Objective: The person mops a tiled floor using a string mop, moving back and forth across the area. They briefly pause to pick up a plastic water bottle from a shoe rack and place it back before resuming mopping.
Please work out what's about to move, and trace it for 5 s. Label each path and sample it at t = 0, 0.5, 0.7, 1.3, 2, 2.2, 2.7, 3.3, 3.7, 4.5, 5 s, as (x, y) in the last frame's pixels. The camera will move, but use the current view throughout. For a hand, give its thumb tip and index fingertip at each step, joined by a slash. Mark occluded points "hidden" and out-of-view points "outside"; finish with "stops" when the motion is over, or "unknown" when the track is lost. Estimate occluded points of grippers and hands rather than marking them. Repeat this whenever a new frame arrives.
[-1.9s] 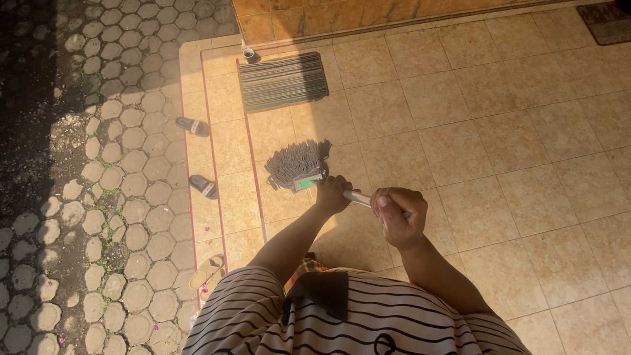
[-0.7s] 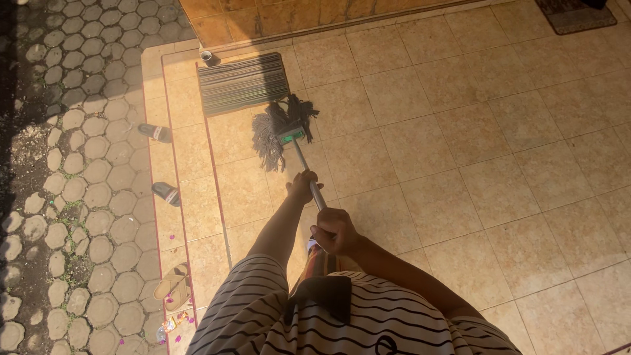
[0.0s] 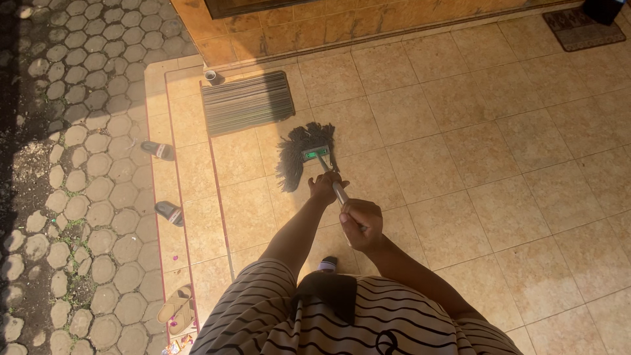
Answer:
string mop with grey handle: (327, 171) (341, 175) (348, 157) (372, 160) (410, 147) (429, 155) (414, 126) (421, 112) (438, 118) (461, 105) (481, 93)
left hand: (347, 183)/(340, 185) (373, 187)/(361, 192) (369, 173)/(360, 176) (398, 177)/(384, 185) (424, 169)/(411, 174) (436, 171)/(425, 174) (417, 159)/(408, 155) (421, 142)/(412, 145) (443, 151)/(436, 150) (468, 145)/(456, 145) (466, 130)/(459, 128)
right hand: (343, 213)/(353, 225) (409, 166)/(407, 196) (381, 175)/(387, 193) (452, 155)/(448, 183) (501, 153)/(500, 178) (527, 152)/(523, 176) (477, 154)/(479, 167) (466, 133)/(472, 145) (546, 90)/(534, 119) (564, 96)/(554, 122) (530, 112)/(538, 124)

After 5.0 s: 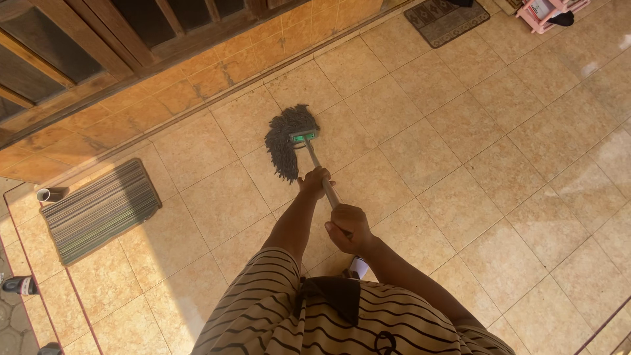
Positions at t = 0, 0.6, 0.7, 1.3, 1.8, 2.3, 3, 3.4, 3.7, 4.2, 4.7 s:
string mop with grey handle: (317, 164) (364, 168) (363, 159) (385, 159) (388, 117) (403, 116) (422, 103) (435, 75) (446, 76) (462, 74) (492, 75)
left hand: (335, 183)/(329, 181) (391, 176)/(379, 181) (387, 169)/(376, 173) (414, 173)/(395, 179) (394, 145)/(385, 148) (424, 137)/(412, 144) (436, 128)/(429, 132) (436, 109)/(426, 112) (452, 108)/(440, 110) (454, 104)/(445, 108) (491, 107)/(481, 108)
right hand: (332, 220)/(345, 229) (440, 172)/(440, 197) (423, 182)/(425, 198) (473, 166)/(475, 186) (418, 164)/(439, 170) (499, 96)/(502, 121) (541, 65)/(538, 96) (491, 80)/(494, 92) (534, 61)/(536, 81) (531, 72)/(535, 86) outside/(625, 51)

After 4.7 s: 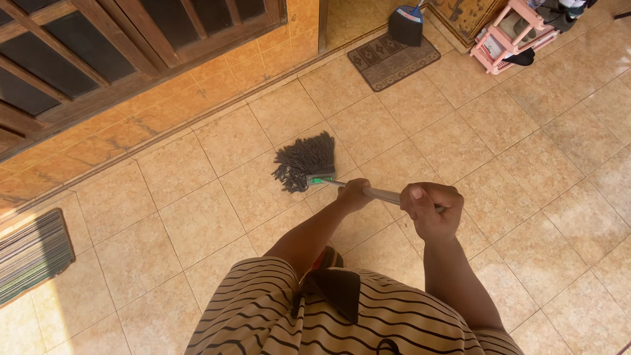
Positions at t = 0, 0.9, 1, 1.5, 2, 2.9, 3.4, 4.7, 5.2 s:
string mop with grey handle: (340, 184) (367, 149) (370, 140) (375, 110) (408, 99) (437, 92) (465, 93) (499, 44) (522, 45)
left hand: (375, 195)/(367, 194) (402, 168)/(387, 169) (400, 158)/(389, 161) (382, 141)/(381, 138) (422, 127)/(411, 131) (436, 125)/(427, 129) (473, 128)/(461, 130) (492, 90)/(480, 89) (519, 86)/(508, 88)
right hand: (415, 185)/(417, 214) (461, 132)/(463, 163) (447, 132)/(453, 158) (415, 139)/(433, 152) (479, 101)/(481, 120) (509, 105)/(513, 120) (602, 70)/(595, 100) (562, 41)/(565, 56) outside

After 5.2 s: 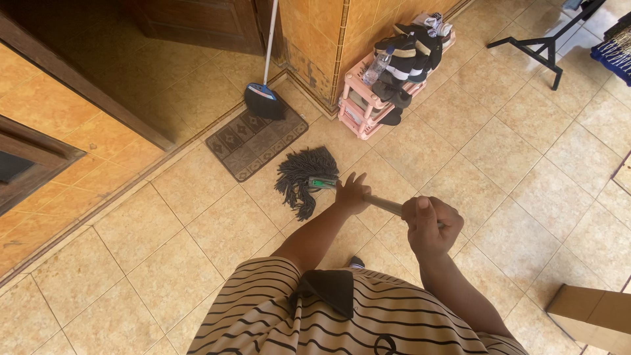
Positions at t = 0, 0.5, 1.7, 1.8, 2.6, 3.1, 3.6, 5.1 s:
string mop with grey handle: (340, 189) (357, 161) (365, 146) (364, 143) (390, 127) (400, 125) (396, 102) (368, 66)
left hand: (373, 197)/(366, 196) (375, 178)/(368, 177) (388, 156)/(381, 155) (386, 151)/(380, 151) (398, 129)/(391, 133) (390, 131)/(385, 135) (387, 108)/(379, 111) (371, 69)/(354, 72)
right hand: (425, 199)/(417, 224) (415, 190)/(417, 212) (466, 89)/(470, 119) (459, 81)/(461, 108) (465, 37)/(472, 65) (470, 70)/(475, 52) (426, 39)/(426, 30) (363, 23)/(360, 17)

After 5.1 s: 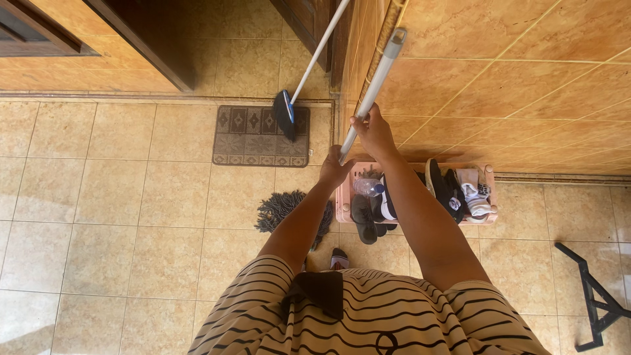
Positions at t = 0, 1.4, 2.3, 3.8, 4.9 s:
string mop with grey handle: (341, 158) (329, 165) (312, 185) (221, 286) (215, 278)
clear plastic bottle with blue cap: (368, 186) (364, 185) (325, 177) (132, 277) (145, 271)
left hand: (355, 161)/(341, 147) (343, 163)/(333, 166) (333, 185)/(315, 162) (229, 275)/(227, 274) (222, 268)/(221, 267)
right hand: (352, 118)/(362, 108) (365, 194)/(375, 184) (325, 169)/(328, 137) (146, 277)/(146, 255) (157, 263)/(171, 245)

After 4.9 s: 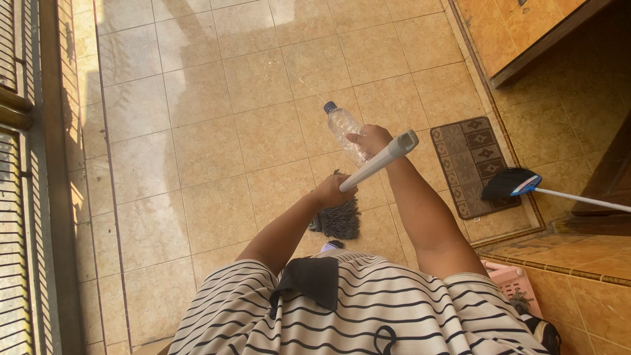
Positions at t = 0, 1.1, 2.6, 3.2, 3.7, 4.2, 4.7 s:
string mop with grey handle: (343, 187) (412, 199) (540, 290) (551, 289) (532, 289) (527, 307) (473, 285)
clear plastic bottle with blue cap: (348, 133) (430, 172) (527, 344) (511, 332) (531, 323) stops
left hand: (355, 191)/(352, 189) (431, 206)/(430, 198) (562, 308)/(550, 299) (566, 308)/(562, 295) (544, 307)/(544, 297) (473, 309)/(487, 308) (440, 294)/(447, 291)
right hand: (348, 137)/(360, 140) (421, 190)/(434, 176) (503, 327)/(526, 347) (489, 316)/(510, 346) (537, 345)/outside outside (506, 339)/(464, 319)

